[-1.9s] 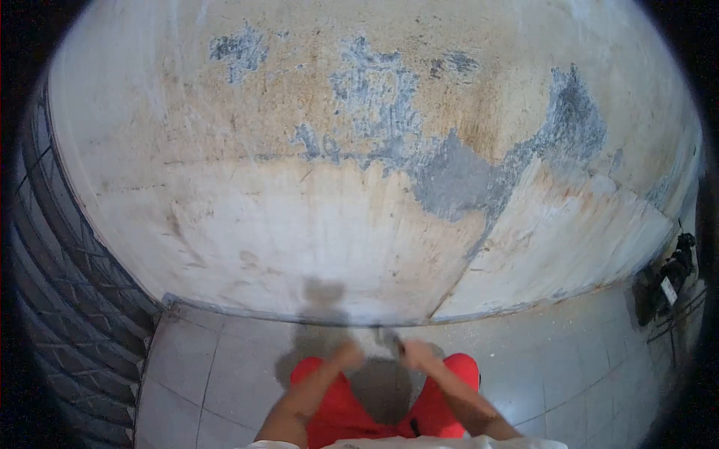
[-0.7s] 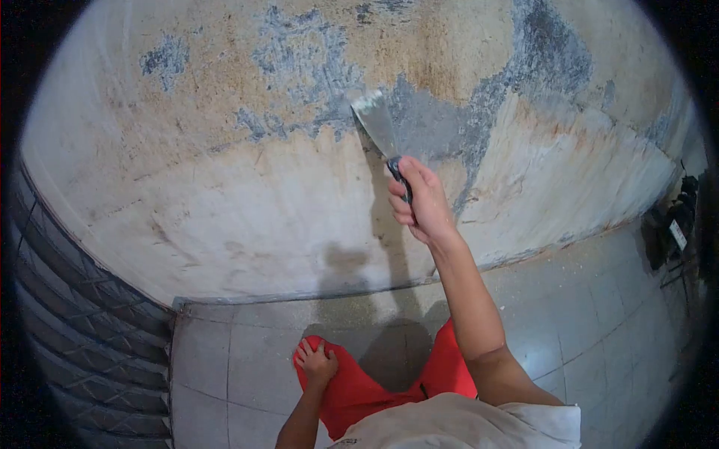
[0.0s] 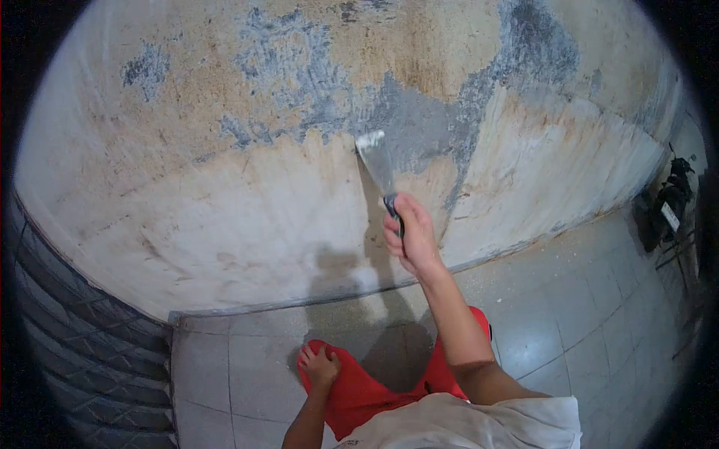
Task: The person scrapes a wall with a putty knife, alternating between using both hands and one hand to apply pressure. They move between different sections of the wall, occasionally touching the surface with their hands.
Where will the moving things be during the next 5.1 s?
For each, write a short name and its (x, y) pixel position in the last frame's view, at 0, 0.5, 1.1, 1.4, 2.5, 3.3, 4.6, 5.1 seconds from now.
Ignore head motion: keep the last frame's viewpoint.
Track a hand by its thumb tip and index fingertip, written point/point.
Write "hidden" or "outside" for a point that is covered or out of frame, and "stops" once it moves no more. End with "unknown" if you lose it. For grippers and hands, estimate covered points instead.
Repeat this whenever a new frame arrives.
putty knife with black handle: (384, 184) (395, 162) (397, 156) (407, 156) (421, 141) (423, 141) (429, 137) (425, 132)
left hand: (334, 353)/(324, 343) (332, 353)/(322, 345) (334, 351)/(325, 343) (334, 351)/(325, 343) (367, 240)/(371, 247) (414, 102)/(411, 127) (416, 97)/(417, 126) (410, 91)/(413, 123)
right hand: (398, 192)/(391, 199) (410, 180)/(398, 179) (410, 167)/(400, 168) (418, 165)/(412, 169) (429, 153)/(425, 152) (433, 154)/(421, 150) (438, 152)/(426, 147) (434, 147)/(419, 139)

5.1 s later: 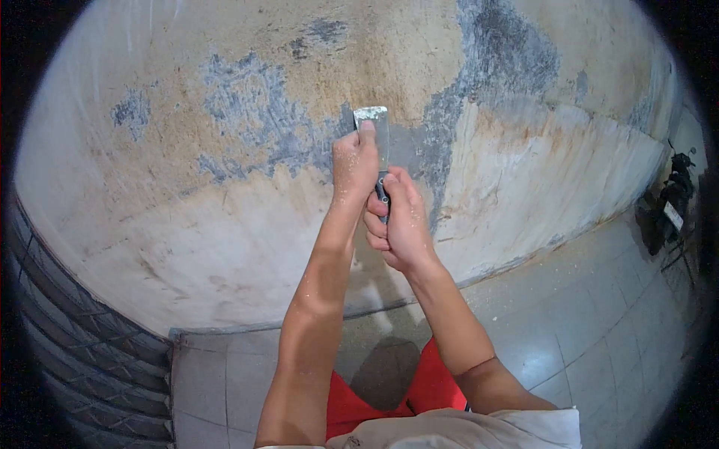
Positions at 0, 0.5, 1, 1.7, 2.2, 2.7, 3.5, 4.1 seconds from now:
left hand: (367, 121)/(373, 153) (363, 118)/(371, 150) (360, 108)/(365, 143) (363, 119)/(370, 152) (365, 124)/(365, 156) (365, 112)/(370, 143) (367, 113)/(369, 146) (370, 101)/(372, 134)
right hand: (387, 177)/(375, 169) (387, 174)/(374, 170) (380, 167)/(370, 158) (382, 175)/(372, 170) (379, 182)/(368, 178) (383, 170)/(371, 166) (384, 170)/(373, 167) (386, 160)/(375, 156)

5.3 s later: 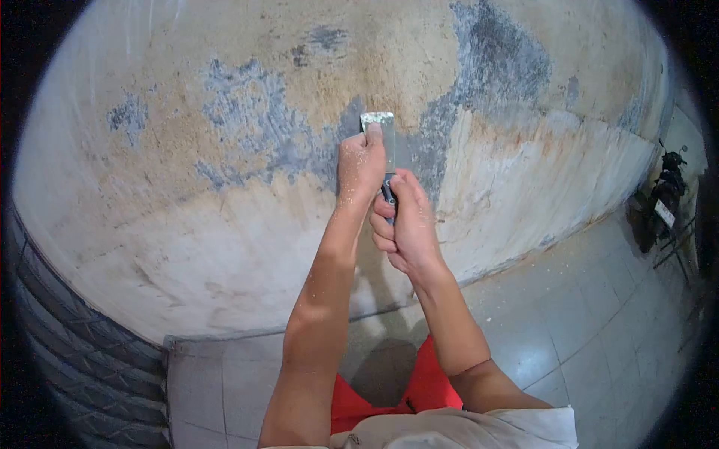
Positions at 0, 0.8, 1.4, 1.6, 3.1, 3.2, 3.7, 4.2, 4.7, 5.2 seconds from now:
putty knife with black handle: (389, 164) (388, 160) (383, 190) (383, 287) (362, 283) (379, 258) (390, 255) (387, 249) (365, 258) (420, 235)
left hand: (375, 123)/(377, 155) (376, 107)/(376, 140) (371, 152)/(376, 181) (367, 300)/(367, 295) (397, 371)/(391, 360) (393, 367)/(386, 357) (392, 359)/(384, 356) (407, 355)/(394, 353) (412, 354)/(402, 348) (396, 361)/(389, 351)
right hand: (394, 178)/(383, 175) (395, 168)/(384, 164) (394, 206)/(385, 212) (397, 288)/(397, 290) (377, 299)/(370, 287) (384, 282)/(383, 265) (385, 274)/(389, 267) (394, 267)/(388, 250) (378, 266)/(367, 258) (429, 260)/(427, 230)

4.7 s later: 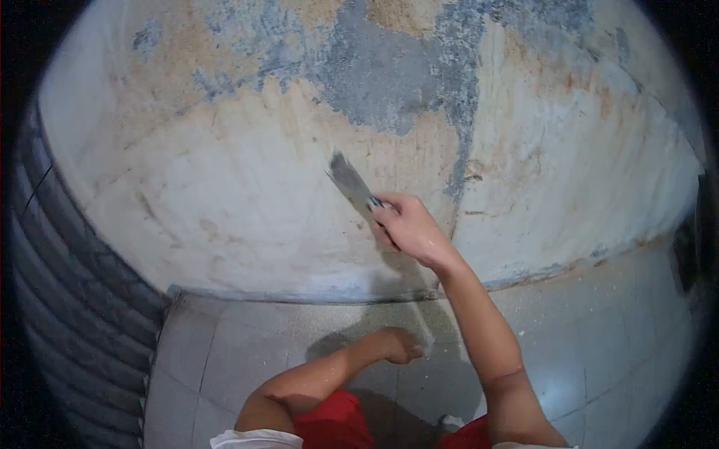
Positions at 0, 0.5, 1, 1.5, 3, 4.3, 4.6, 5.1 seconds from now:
putty knife with black handle: (363, 194) (440, 169) (461, 166) (455, 88) (441, 48) (420, 47) (398, 48) (393, 45)
left hand: (416, 354)/(408, 344) (392, 356)/(389, 343) (399, 354)/(389, 347) (410, 357)/(404, 346) (403, 363)/(403, 350) stops
right hand: (378, 206)/(368, 198) (451, 208)/(449, 162) (456, 195)/(457, 151) (453, 111)/(447, 70) (441, 74)/(432, 35) (421, 73)/(409, 33) (398, 79)/(384, 38) (395, 70)/(382, 33)

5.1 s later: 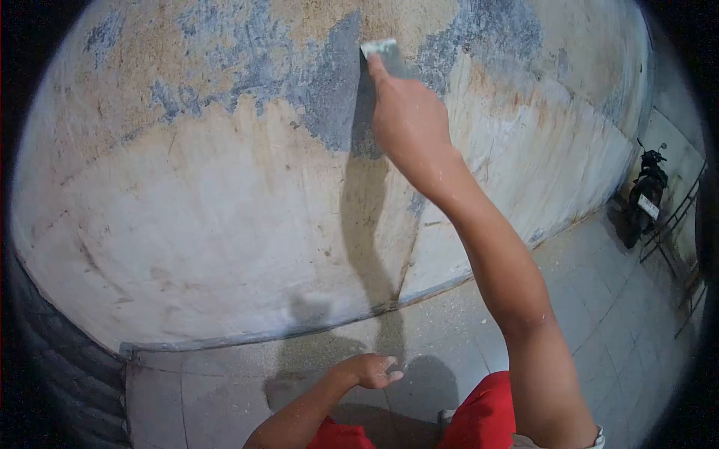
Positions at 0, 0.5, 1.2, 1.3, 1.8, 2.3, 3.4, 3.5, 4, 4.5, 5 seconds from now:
putty knife with black handle: (391, 73) (391, 66) (389, 52) (389, 40) (391, 32) (389, 58) (447, 189) (452, 189) (474, 122) (452, 10) (451, 12)
left hand: (402, 374)/(394, 361) (402, 375)/(392, 363) (404, 377)/(394, 364) (403, 379)/(392, 366) (403, 378)/(393, 364) (401, 377)/(392, 363) (388, 366)/(375, 359) (390, 365)/(376, 358) (404, 359)/(391, 353) (390, 366)/(381, 359) (384, 372)/(376, 362)
right hand: (392, 98)/(378, 59) (391, 88)/(378, 49) (394, 69)/(376, 33) (392, 64)/(374, 30) (391, 53)/(374, 22) (389, 70)/(378, 37) (450, 196)/(446, 171) (452, 198)/(450, 174) (470, 135)/(464, 109) (452, 27)/(440, 18) (447, 24)/(436, 9)

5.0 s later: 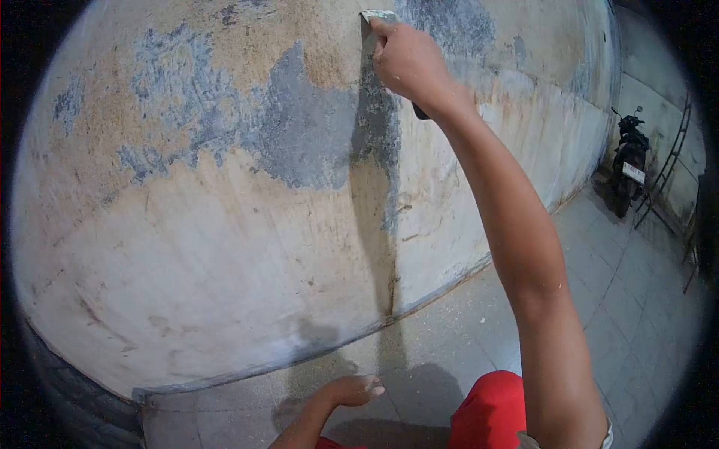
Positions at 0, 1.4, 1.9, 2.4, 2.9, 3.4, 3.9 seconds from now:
putty knife with black handle: (386, 27) (384, 21) (384, 23) (380, 29) (389, 22) (401, 34) (393, 21)
left hand: (383, 388)/(376, 379) (384, 386)/(377, 378) (385, 388)/(380, 379) (388, 389)/(380, 379) (404, 323)/(394, 325) (376, 25)/(392, 38) (369, 11)/(383, 23)
right hand: (384, 40)/(371, 27) (380, 31)/(372, 23) (376, 37)/(369, 25) (381, 46)/(369, 28) (388, 45)/(374, 32) (408, 54)/(391, 24) (406, 43)/(390, 13)

